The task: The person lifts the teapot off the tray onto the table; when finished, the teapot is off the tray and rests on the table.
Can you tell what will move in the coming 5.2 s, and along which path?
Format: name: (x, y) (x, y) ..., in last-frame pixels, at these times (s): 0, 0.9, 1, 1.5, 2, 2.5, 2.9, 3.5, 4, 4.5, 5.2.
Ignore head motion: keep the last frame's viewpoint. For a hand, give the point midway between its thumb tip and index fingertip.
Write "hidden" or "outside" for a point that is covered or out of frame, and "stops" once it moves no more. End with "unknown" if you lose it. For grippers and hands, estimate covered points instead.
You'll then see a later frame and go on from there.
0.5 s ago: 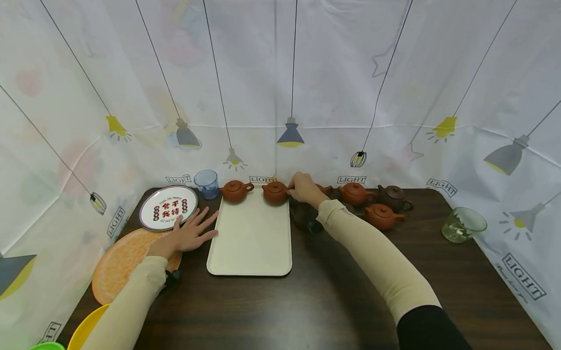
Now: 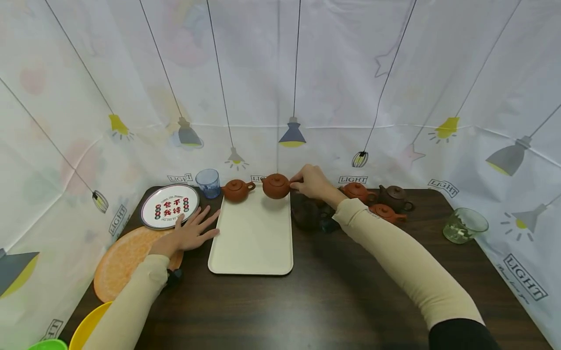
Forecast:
reddish-brown clay teapot: (276, 186) (309, 237) (311, 238) (311, 240) (310, 240) (305, 240) stops
reddish-brown clay teapot: (236, 191) (236, 191) (236, 191) (236, 191) (236, 191) (236, 191) (236, 191) (236, 191) (235, 191) (234, 190) (298, 201)
right hand: (299, 185) (334, 233) (335, 234) (335, 236) (335, 237) (324, 208) (279, 184) (256, 181) (256, 187) (257, 186) (323, 195)

